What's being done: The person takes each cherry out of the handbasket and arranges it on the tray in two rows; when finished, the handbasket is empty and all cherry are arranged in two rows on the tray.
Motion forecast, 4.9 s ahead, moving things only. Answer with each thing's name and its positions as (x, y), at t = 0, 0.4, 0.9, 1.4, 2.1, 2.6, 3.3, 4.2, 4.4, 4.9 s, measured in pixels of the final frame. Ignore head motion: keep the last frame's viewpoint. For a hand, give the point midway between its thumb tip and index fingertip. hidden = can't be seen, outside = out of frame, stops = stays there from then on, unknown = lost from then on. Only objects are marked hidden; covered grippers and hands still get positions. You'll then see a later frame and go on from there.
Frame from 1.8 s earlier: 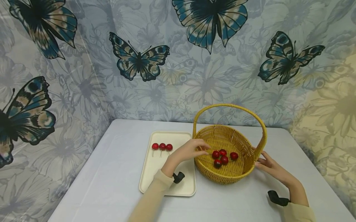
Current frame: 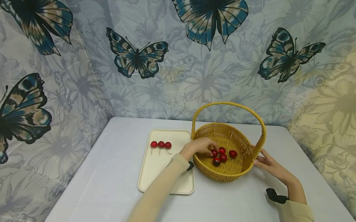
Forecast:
red cherry: (214, 153) (214, 153) (213, 153) (213, 152) (215, 151) (212, 155) (197, 150) (178, 143) stops
left hand: (221, 154) (221, 155) (221, 155) (221, 154) (224, 152) (219, 156) (204, 151) (185, 144) stops

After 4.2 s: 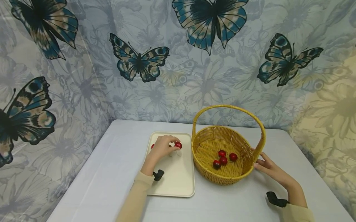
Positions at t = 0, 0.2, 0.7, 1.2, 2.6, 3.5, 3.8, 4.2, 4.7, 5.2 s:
left hand: (185, 146) (184, 146) (185, 147) (183, 148) (192, 145) (220, 161) (223, 164) (225, 164) (224, 166) (224, 167)

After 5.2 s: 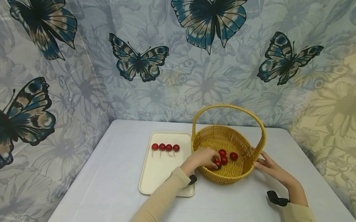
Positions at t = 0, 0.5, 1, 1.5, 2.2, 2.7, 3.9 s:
dark red cherry: (218, 164) (221, 158) (220, 154) (213, 156) (195, 158) (181, 161) (156, 162)
left hand: (225, 166) (228, 159) (227, 155) (219, 157) (201, 160) (186, 163) (161, 163)

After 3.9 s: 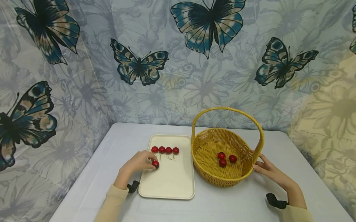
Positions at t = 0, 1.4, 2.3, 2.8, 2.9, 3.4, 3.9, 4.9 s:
left hand: (161, 166) (157, 164) (158, 162) (162, 161) (164, 161) (176, 161) (192, 165) (220, 163)

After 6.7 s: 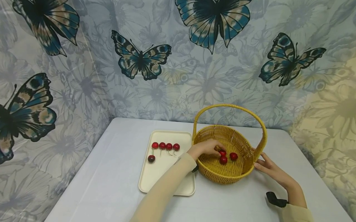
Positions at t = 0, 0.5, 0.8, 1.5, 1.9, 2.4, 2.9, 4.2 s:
red cherry: (222, 153) (222, 154) (221, 153) (220, 153) (219, 154) (219, 154) (215, 154) (196, 151)
left hand: (229, 154) (228, 156) (228, 155) (227, 154) (227, 154) (226, 155) (222, 156) (203, 153)

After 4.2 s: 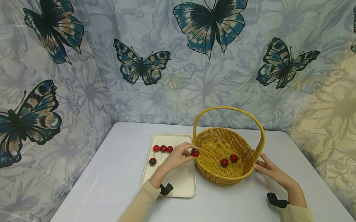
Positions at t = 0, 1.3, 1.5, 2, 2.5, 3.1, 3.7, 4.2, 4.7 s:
red cherry: (195, 153) (172, 154) (170, 153) (166, 156) (162, 157) (160, 159) stops
left hand: (202, 154) (179, 156) (178, 155) (173, 157) (169, 159) (167, 163) (166, 164) (166, 164) (168, 161)

